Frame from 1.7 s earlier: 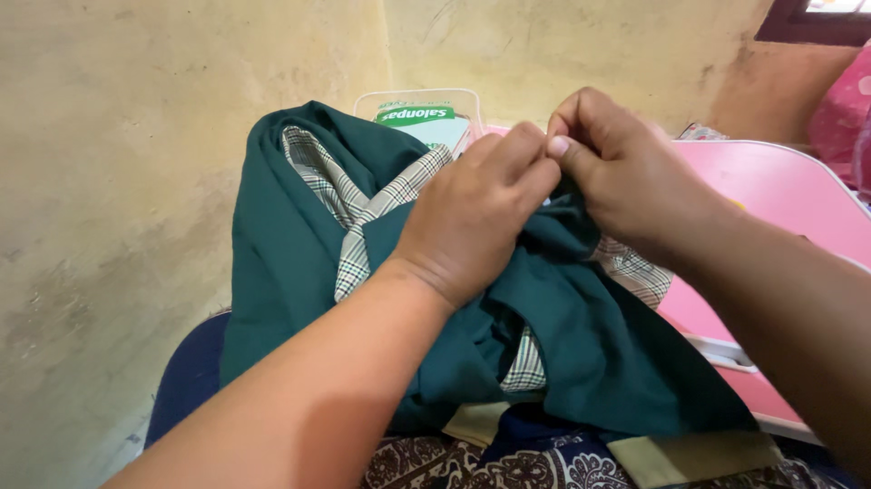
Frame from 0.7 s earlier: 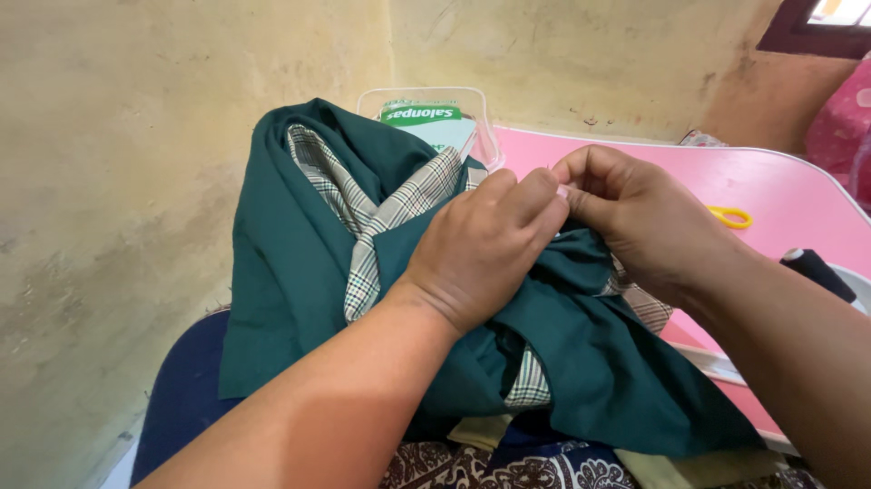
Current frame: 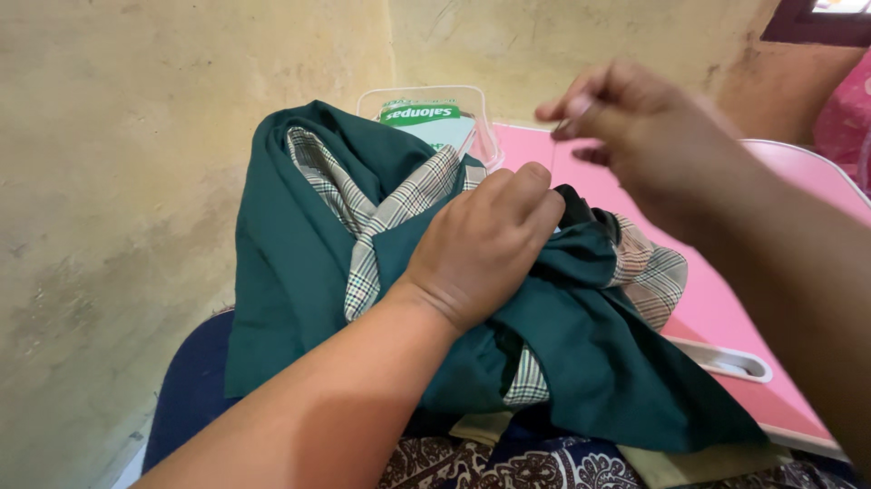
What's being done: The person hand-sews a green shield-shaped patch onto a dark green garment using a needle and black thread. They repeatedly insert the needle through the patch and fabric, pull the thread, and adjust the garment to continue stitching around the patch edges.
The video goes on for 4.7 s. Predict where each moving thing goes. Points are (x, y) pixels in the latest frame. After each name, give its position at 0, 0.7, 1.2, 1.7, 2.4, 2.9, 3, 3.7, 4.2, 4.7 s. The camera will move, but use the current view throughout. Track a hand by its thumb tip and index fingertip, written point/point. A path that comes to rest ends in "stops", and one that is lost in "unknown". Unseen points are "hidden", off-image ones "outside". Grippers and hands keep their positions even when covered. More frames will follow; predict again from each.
sewing needle with black thread: (561, 126) (646, 114) (593, 154) (597, 131) hidden hidden hidden hidden hidden hidden
left hand: (539, 227)/(548, 208) (537, 227)/(553, 204) (540, 215)/(559, 191) (533, 221)/(549, 201) (530, 219)/(542, 204) (528, 218)/(543, 201) (531, 221)/(544, 204) (538, 225)/(553, 202) (544, 229)/(551, 216) (543, 229)/(553, 216)
right hand: (571, 105)/(571, 105) (609, 138)/(594, 137) (562, 198)/(566, 177) (596, 131)/(607, 130) outside/(792, 19) (709, 98)/(680, 100) (648, 117)/(627, 113) (601, 186)/(588, 174) (598, 191)/(587, 182) (596, 191)/(587, 184)

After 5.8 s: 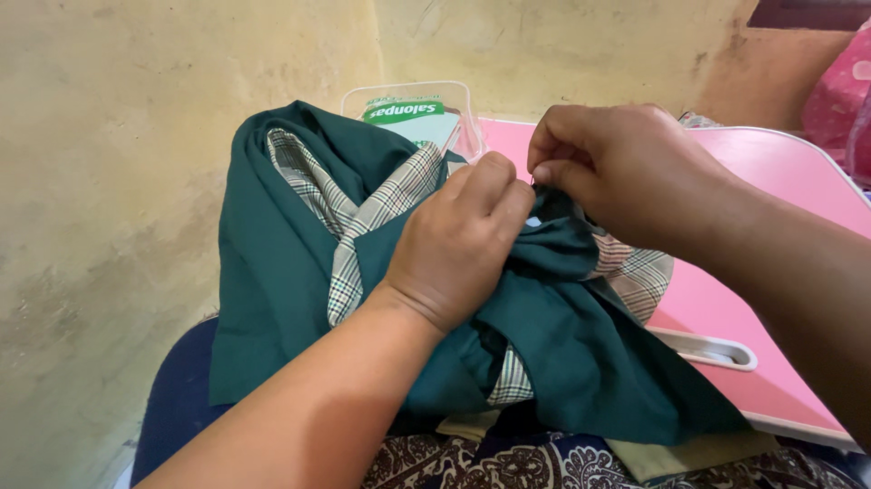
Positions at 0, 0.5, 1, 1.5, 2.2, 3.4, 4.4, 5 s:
green shield-shaped patch: hidden hidden hidden hidden (538, 186) (521, 207) stops
sewing needle with black thread: (532, 179) (525, 169) (526, 167) (530, 159) (535, 146) (671, 69) (562, 135) (712, 34)
left hand: (508, 217)/(521, 194) (501, 213)/(522, 187) (502, 212)/(530, 183) (486, 166)/(477, 175) (512, 154)/(522, 163) (498, 186)/(505, 197) stops
right hand: (550, 171)/(548, 158) (534, 159)/(542, 169) (542, 160)/(551, 175) (582, 150)/(571, 193) (548, 159)/(541, 119) (686, 69)/(670, 37) (567, 145)/(560, 158) (739, 23)/(735, 37)

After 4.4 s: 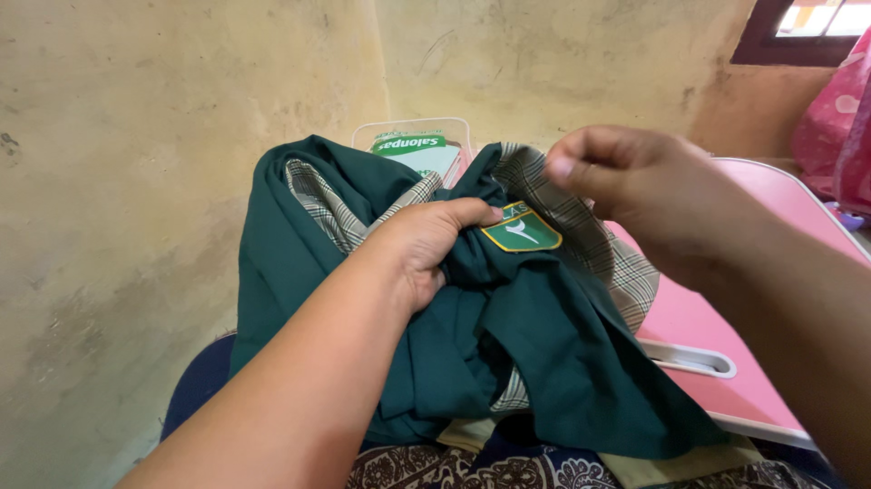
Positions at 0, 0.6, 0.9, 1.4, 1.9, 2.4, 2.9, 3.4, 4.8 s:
green shield-shaped patch: (520, 230) (523, 229) (519, 233) (517, 235) (519, 244) (520, 243) (518, 247) (518, 250) (544, 246)
sewing needle with black thread: (551, 163) (680, 75) (684, 118) (598, 170) (514, 221) (522, 220) (516, 220) (516, 226) hidden
left hand: (499, 210)/(511, 218) (500, 214)/(507, 221) (497, 218)/(498, 216) (495, 218)/(505, 202) (502, 226)/(510, 213) (501, 225)/(511, 212) (501, 225)/(508, 217) (502, 227)/(510, 219) (518, 220)/(523, 204)
right hand: (557, 172)/(551, 184) (703, 66)/(700, 77) (690, 131)/(680, 125) (546, 211)/(546, 189) (530, 214)/(532, 210) (548, 212)/(547, 200) (538, 220)/(538, 213) (536, 222)/(533, 215) (623, 122)/(613, 100)

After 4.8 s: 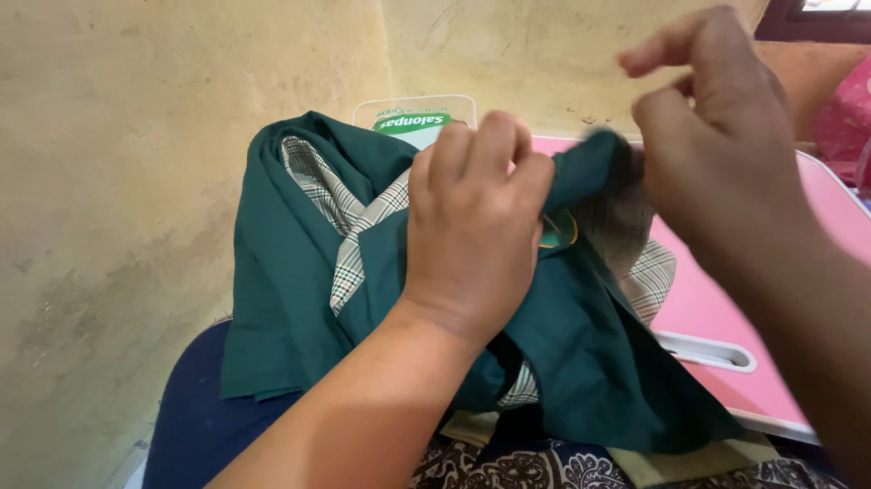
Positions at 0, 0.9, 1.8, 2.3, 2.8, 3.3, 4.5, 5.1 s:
left hand: (529, 201)/(536, 184) (549, 204)/(557, 197) (541, 241)/(544, 247) (542, 239)/(549, 238) (541, 239)/(549, 234) (539, 235)/(546, 234) (530, 213)/(542, 201) (538, 221)/(548, 208)
right hand: (647, 96)/(637, 72) (568, 150)/(562, 156) (639, 133)/(625, 130) (580, 186)/(591, 180) (589, 198)/(590, 177) (627, 124)/(634, 123) (580, 266)/(568, 193) (593, 242)/(591, 206)

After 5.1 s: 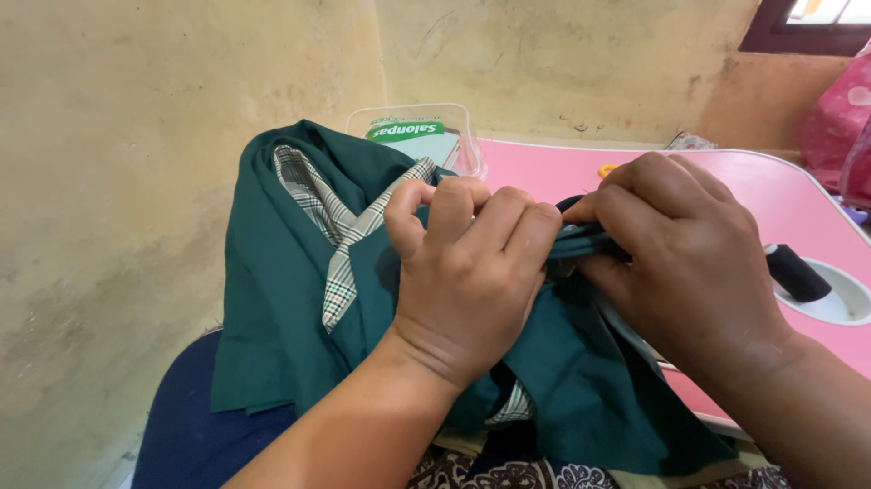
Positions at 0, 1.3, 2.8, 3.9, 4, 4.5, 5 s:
left hand: (532, 233)/(542, 220) (529, 241)/(534, 262) (532, 254)/(535, 262) (524, 221)/(529, 216) (523, 221)/(529, 215) (512, 217)/(516, 213) (515, 228)/(526, 218)
right hand: (587, 254)/(584, 218) (596, 219)/(595, 209) (574, 243)/(559, 231) (546, 160)/(558, 124) (551, 158)/(573, 113) (549, 200)/(553, 174) (541, 171)/(551, 152)

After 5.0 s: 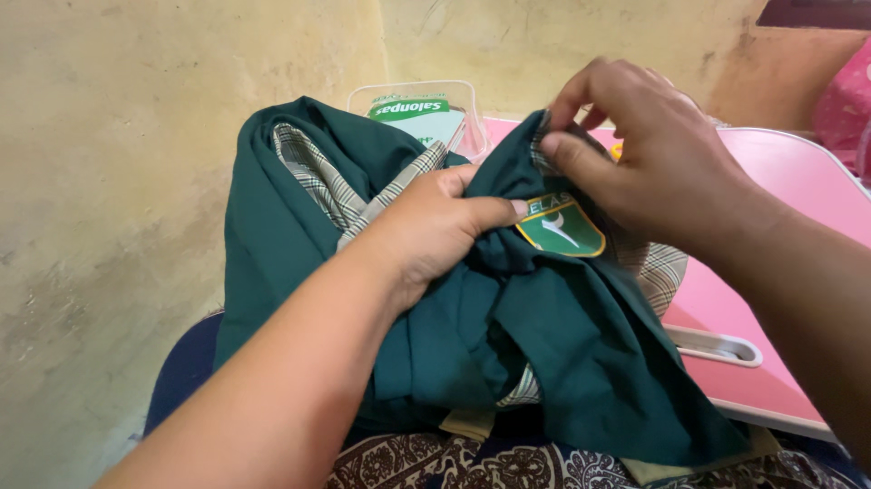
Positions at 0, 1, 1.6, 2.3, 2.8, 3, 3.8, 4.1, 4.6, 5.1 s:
green shield-shaped patch: (559, 225) hidden hidden hidden hidden hidden hidden hidden hidden (568, 209)
sewing needle with black thread: hidden (558, 193) (565, 190) (566, 187) (567, 189) (567, 192) (555, 200) (546, 206) hidden hidden
left hand: (523, 207)/(534, 198) (524, 227)/(539, 220) (530, 226)/(542, 225) (529, 224)/(542, 223) (531, 225)/(543, 224) (529, 227)/(545, 224) (524, 235)/(545, 223) (529, 242)/(541, 235) (508, 238)/(536, 210) (533, 183)/(538, 184)
right hand: (551, 148)/(561, 128) (566, 198)/(561, 205) (574, 181)/(568, 193) (577, 176)/(571, 194) (578, 179)/(573, 195) (577, 183)/(571, 198) (575, 190)/(570, 189) (564, 195)/(562, 192) (566, 183)/(559, 181) (583, 155)/(583, 138)

